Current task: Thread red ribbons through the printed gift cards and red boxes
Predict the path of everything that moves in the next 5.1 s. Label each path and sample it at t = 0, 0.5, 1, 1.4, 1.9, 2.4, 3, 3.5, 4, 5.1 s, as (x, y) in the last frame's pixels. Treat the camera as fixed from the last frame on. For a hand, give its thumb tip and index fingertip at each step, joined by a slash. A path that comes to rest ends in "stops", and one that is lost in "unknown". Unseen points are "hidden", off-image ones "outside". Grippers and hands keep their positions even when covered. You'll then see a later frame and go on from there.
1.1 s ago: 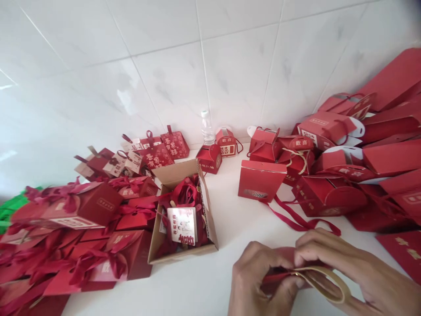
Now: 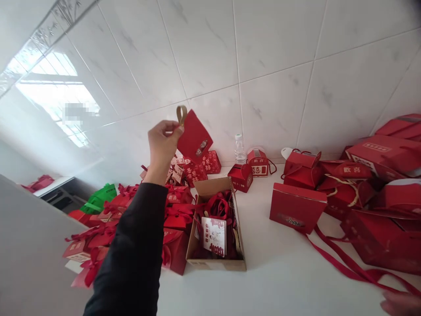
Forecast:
red gift box with gold loop handle: (195, 138) (199, 172) stops
flat red gift box with punched flap: (296, 208) (296, 208) (296, 208) (300, 214) (299, 240) (268, 240) (291, 234) stops
white card printed with a wedding couple: (214, 236) (214, 236) (214, 236) (214, 236) (217, 237) (197, 209) (194, 215) (177, 228) (177, 224) (193, 221)
left hand: (182, 129)/(181, 126) (194, 165)/(194, 163) (203, 165)/(204, 162) (203, 176)/(206, 175) (209, 221)/(213, 221) (187, 213)/(183, 213) (185, 227)/(183, 229) (172, 238)/(172, 234) (174, 235)/(176, 229) (184, 231)/(182, 235)

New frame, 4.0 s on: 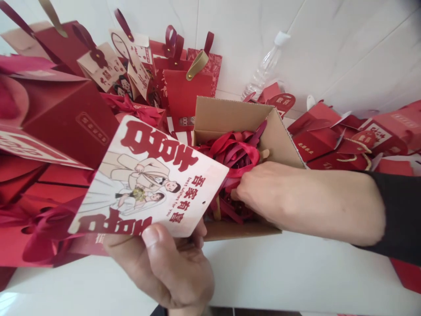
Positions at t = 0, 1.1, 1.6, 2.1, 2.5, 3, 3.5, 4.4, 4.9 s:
flat red gift box with punched flap: (358, 208) (358, 208) (358, 208) (358, 208) (358, 208) (358, 208) (358, 208) (371, 222) (385, 229)
white card printed with a wedding couple: (150, 183) (193, 179) (202, 192) stops
red ribbon strap with gold stud: hidden (257, 190) outside outside (397, 301) outside outside outside outside
left hand: (151, 217)/(157, 203) (186, 208)/(179, 215) (378, 312)/(369, 285) (401, 306)/(383, 298) (386, 296)/(368, 292) (371, 281)/(345, 284) (355, 248)/(318, 225) (352, 217)/(352, 215) (351, 229)/(359, 220)
right hand: (246, 195)/(250, 213) (283, 182)/(280, 190) outside outside/(401, 302) (387, 305)/(367, 285) (392, 309)/(385, 312) outside outside (415, 238)/(420, 237)

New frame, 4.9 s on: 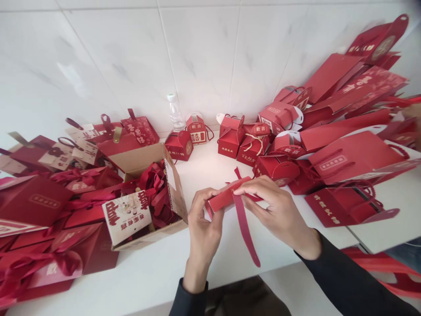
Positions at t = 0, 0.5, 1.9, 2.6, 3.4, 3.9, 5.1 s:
red ribbon strap with gold stud: (245, 230) (244, 225) (255, 234) (250, 237) (250, 202) (232, 205) (246, 205)
left hand: (222, 203)/(220, 196) (221, 196)/(222, 193) (224, 203)/(229, 199) (223, 202)/(227, 198) (234, 234)/(239, 232) (232, 228)/(239, 232) (237, 230)/(245, 239)
right hand: (241, 194)/(236, 194) (236, 194)/(232, 194) (246, 197)/(238, 198) (245, 204)/(238, 203) (242, 231)/(241, 227) (237, 230)/(240, 234) (248, 222)/(246, 237)

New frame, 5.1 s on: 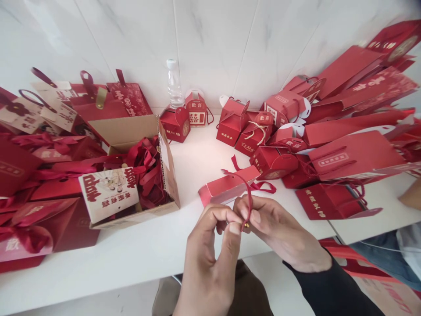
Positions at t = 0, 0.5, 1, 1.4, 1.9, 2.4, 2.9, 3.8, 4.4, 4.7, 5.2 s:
red ribbon strap with gold stud: (248, 191) (233, 194) (228, 186) (224, 195) (223, 196) (222, 205) (254, 199) (284, 163) (281, 204) (274, 200) (273, 197)
left hand: (236, 216)/(242, 226) (233, 216)/(236, 227) (232, 221)/(238, 231) (234, 222)/(241, 229) (234, 222)/(242, 236) (236, 224)/(241, 236) (229, 219)/(235, 226) (215, 187)/(218, 181) (207, 193)/(223, 186) (227, 195)/(225, 181) (223, 185)/(228, 179)
right hand: (250, 209)/(245, 224) (241, 225)/(241, 228) (241, 228)/(240, 227) (239, 229)/(246, 230) (244, 229)/(236, 225) (241, 213)/(235, 220) (244, 208)/(241, 210) (247, 187)/(246, 183) (244, 187)/(243, 188) (241, 184)/(240, 185) (240, 182)/(239, 181)

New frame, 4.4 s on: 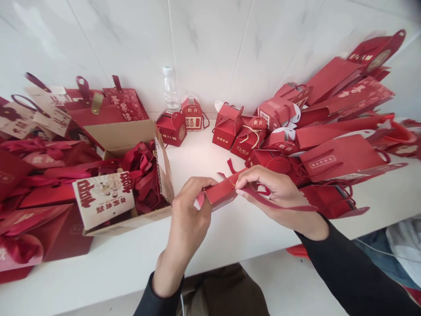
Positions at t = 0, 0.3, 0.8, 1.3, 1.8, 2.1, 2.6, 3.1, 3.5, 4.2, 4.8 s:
flat red gift box with punched flap: (220, 193) (217, 194) (219, 188) (222, 190) (221, 190) (222, 192) (227, 207) (233, 209) (242, 210) (231, 203) (230, 202)
red ribbon strap with gold stud: (273, 205) (267, 202) (266, 199) (264, 199) (260, 202) (246, 199) (260, 222) (242, 178) (251, 191) (253, 198) (252, 200)
left hand: (203, 196)/(218, 188) (222, 198)/(220, 184) (218, 188)/(223, 182) (220, 184)/(224, 182) (220, 185)/(224, 182) (221, 188)/(226, 186) (233, 209)/(236, 205) (237, 209)/(236, 209) (242, 217)/(237, 218) (243, 218)/(239, 216) (242, 215)/(236, 212)
right hand: (239, 190)/(237, 190) (236, 187)/(235, 187) (234, 185)/(234, 184) (233, 184)/(234, 184) (233, 184)/(232, 185) (236, 181)/(229, 182) (242, 203)/(238, 204) (258, 188)/(266, 148) (254, 181)/(234, 180) (250, 190)/(236, 179) (247, 193)/(233, 189)

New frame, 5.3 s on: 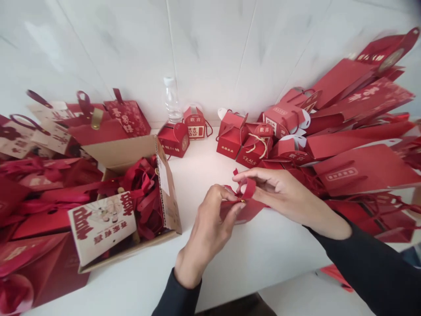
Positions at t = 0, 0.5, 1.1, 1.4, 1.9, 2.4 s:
red ribbon strap with gold stud: (249, 188) (248, 189) (247, 187) (247, 186) (248, 187) (251, 197)
left hand: (238, 204)/(235, 202) (237, 199)/(232, 195) (239, 199)/(236, 195) (239, 200)/(237, 195) (239, 199)/(239, 197) (238, 198)/(240, 190)
right hand: (239, 187)/(229, 180) (238, 186)/(227, 184) (238, 188)/(229, 186) (236, 187)/(229, 186) (236, 189)/(238, 195) (241, 197)/(240, 194)

